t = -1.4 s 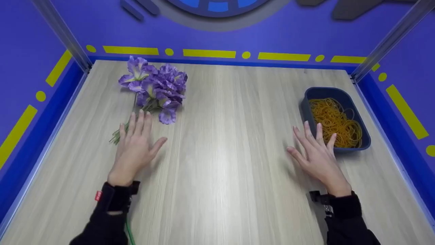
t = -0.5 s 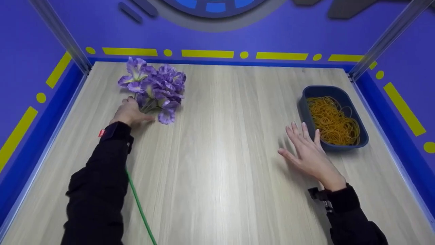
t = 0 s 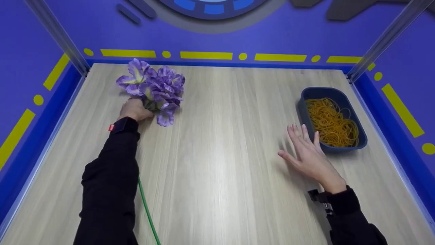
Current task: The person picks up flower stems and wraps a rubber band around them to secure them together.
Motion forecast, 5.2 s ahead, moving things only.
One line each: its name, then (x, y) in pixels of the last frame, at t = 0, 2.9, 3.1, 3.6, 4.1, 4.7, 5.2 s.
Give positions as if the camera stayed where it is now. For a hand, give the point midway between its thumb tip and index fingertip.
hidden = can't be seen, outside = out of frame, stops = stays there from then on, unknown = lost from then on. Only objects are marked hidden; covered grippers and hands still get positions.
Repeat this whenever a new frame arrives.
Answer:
bunch of purple flowers: (152, 94) (190, 112) (188, 112) (180, 115) (176, 111) (170, 110) (157, 111)
right hand: (285, 143) (230, 161) (232, 161) (232, 162) (230, 166) (228, 167) (232, 165)

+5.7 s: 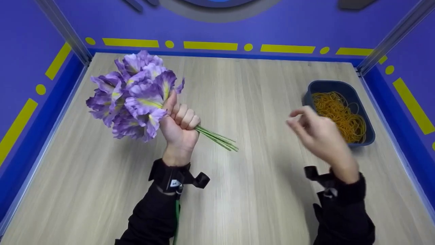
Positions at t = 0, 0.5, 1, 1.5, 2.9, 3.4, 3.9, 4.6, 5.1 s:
bunch of purple flowers: (144, 102) (131, 105) (132, 106) (133, 107) (134, 107) (136, 109) (141, 109) (149, 109) (155, 108)
yellow rubber band: hidden hidden hidden hidden hidden (274, 126) (242, 136) stops
left hand: (175, 109) (161, 107) (162, 107) (162, 107) (162, 107) (167, 108) (171, 108) (178, 109) (185, 110)
right hand: (291, 123) (343, 116) (339, 129) (338, 134) (337, 108) (285, 121) (251, 131) (247, 128) (244, 126)

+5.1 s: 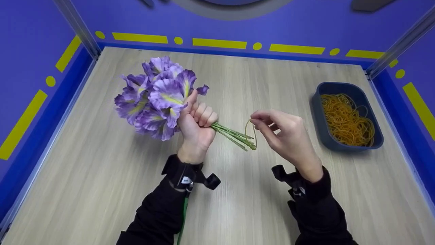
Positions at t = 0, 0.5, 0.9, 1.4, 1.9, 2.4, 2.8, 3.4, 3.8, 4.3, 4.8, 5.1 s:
bunch of purple flowers: (166, 103) (171, 103) (166, 102) (168, 101) (178, 103) (158, 105) (135, 108) (180, 102) (155, 108) (127, 107) (141, 105) (117, 111)
yellow rubber band: (251, 135) (249, 135) (247, 138) (240, 141) (241, 141) (227, 138) (218, 137) (240, 138) (232, 139) (210, 129) (219, 137) (208, 136)
left hand: (195, 106) (197, 107) (194, 106) (196, 107) (206, 111) (189, 110) (174, 109) (214, 117) (189, 114) (162, 107) (170, 110) (160, 110)
right hand: (255, 124) (251, 122) (249, 130) (243, 135) (239, 131) (219, 149) (224, 162) (251, 119) (222, 138) (216, 140) (218, 139) (208, 161)

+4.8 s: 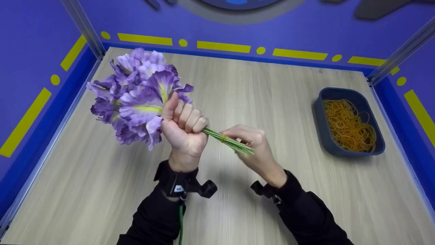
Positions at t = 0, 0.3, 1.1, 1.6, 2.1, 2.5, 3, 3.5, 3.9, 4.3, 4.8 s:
bunch of purple flowers: (148, 105) (124, 111) (152, 102) (152, 112) (128, 113) (128, 115) (130, 112) (125, 111) (122, 110) (138, 106) (159, 104)
yellow rubber band: (224, 139) (212, 138) (234, 154) (237, 156) (220, 139) (223, 141) (228, 142) (225, 141) (224, 141) (227, 148) (236, 154)
left hand: (177, 111) (166, 111) (196, 123) (190, 127) (171, 118) (176, 119) (179, 121) (175, 121) (173, 119) (179, 118) (195, 120)
right hand: (222, 142) (212, 162) (250, 144) (236, 141) (215, 161) (223, 162) (246, 152) (253, 152) (254, 150) (248, 150) (241, 151)

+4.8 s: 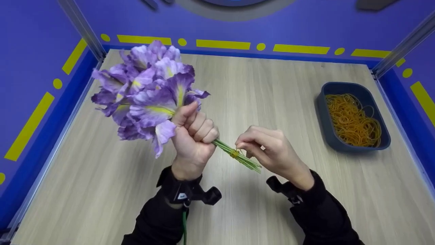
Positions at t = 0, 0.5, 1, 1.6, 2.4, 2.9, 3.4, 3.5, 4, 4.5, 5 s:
bunch of purple flowers: (156, 105) (154, 109) (163, 106) (159, 106) (156, 109) (157, 107) (157, 106) (157, 105) (162, 104) (168, 101) (169, 99)
yellow rubber band: (235, 153) (236, 156) (238, 150) (239, 148) (236, 142) (236, 142) (236, 143) (236, 143) (237, 145) (236, 148) (234, 148)
left hand: (193, 120) (199, 123) (197, 116) (199, 116) (194, 115) (196, 115) (198, 115) (199, 114) (205, 115) (210, 115) (210, 114)
right hand: (241, 149) (240, 156) (246, 150) (241, 155) (238, 150) (239, 151) (239, 152) (239, 152) (238, 151) (237, 156) (234, 156)

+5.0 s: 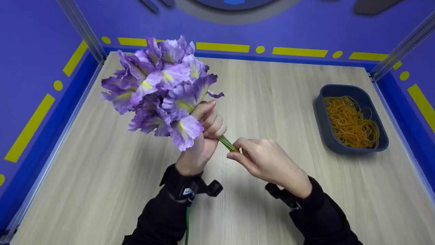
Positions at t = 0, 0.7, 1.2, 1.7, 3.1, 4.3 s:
bunch of purple flowers: (170, 101) (187, 85) (210, 67) (235, 62) (231, 87) (230, 92)
yellow rubber band: (234, 150) (234, 145) (238, 140) hidden hidden (231, 133)
left hand: (210, 116) (233, 114) (239, 115) (245, 110) (238, 112) (234, 116)
right hand: (234, 157) (237, 153) (239, 148) (241, 142) (237, 136) (235, 143)

